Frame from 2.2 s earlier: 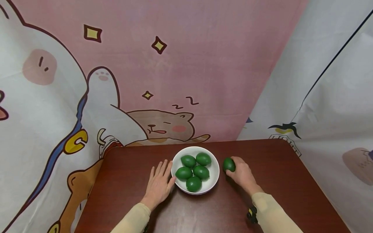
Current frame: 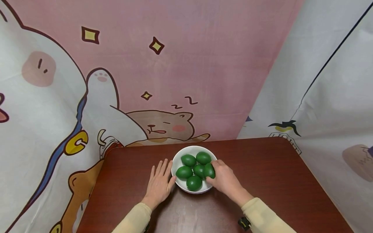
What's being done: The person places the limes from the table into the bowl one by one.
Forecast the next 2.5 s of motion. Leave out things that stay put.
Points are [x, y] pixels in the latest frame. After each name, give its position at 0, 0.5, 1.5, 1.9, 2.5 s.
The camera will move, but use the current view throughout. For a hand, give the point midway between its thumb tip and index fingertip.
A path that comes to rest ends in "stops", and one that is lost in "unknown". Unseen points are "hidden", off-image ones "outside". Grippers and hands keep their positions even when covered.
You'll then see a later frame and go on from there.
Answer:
green lime: [210, 172] [207, 175] [205, 180] stops

